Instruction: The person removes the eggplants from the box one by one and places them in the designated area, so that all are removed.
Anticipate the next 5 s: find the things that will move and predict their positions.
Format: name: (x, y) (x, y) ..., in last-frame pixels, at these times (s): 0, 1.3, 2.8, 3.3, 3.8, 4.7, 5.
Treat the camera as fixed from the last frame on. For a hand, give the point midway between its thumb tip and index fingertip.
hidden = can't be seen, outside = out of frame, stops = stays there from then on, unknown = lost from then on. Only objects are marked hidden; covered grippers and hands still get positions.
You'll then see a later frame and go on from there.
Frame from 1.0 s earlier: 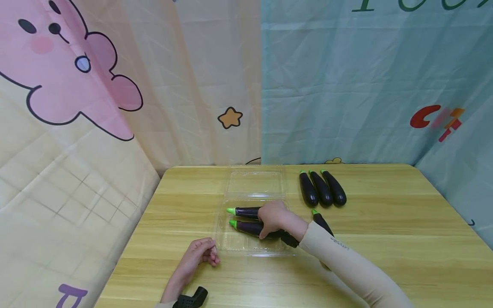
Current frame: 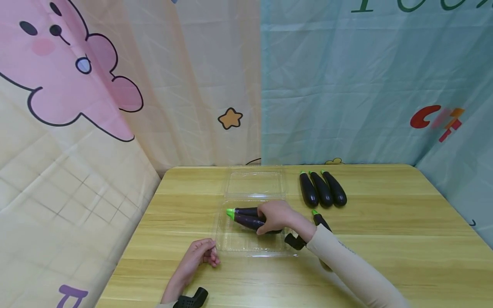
dark purple eggplant with green stem: (253, 222) (251, 208) (290, 198) (309, 197) (327, 204) (342, 227) (345, 233)
right hand: (258, 228) (249, 212) (288, 201) (309, 201) (326, 209) (341, 228) (343, 235)

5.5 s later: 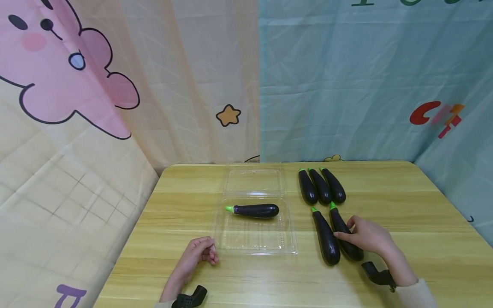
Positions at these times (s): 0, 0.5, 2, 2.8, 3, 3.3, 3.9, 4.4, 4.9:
right hand: (343, 234) (341, 233) (346, 229) (321, 201) (308, 200) (287, 203) (259, 213) (252, 217) (251, 216)

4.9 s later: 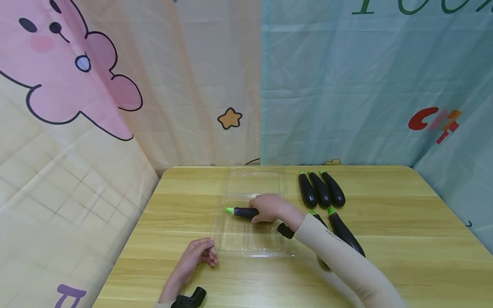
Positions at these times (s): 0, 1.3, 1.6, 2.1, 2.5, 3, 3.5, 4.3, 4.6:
dark purple eggplant with green stem: (253, 213) (251, 220) (252, 220) (249, 217) (247, 214) (248, 207) (251, 201) (260, 197) (272, 192)
right hand: (251, 218) (251, 224) (251, 224) (247, 221) (245, 218) (244, 210) (248, 205) (257, 200) (268, 194)

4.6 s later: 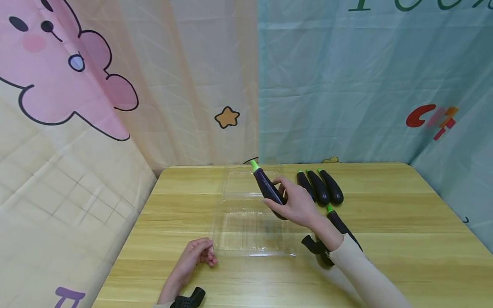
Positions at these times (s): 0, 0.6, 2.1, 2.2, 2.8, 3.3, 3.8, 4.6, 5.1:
dark purple eggplant with green stem: (270, 192) (286, 190) (326, 186) (329, 186) (342, 192) (347, 204) (351, 216) (351, 227) (349, 228)
right hand: (266, 194) (283, 191) (324, 188) (327, 188) (341, 193) (346, 204) (351, 217) (351, 227) (350, 229)

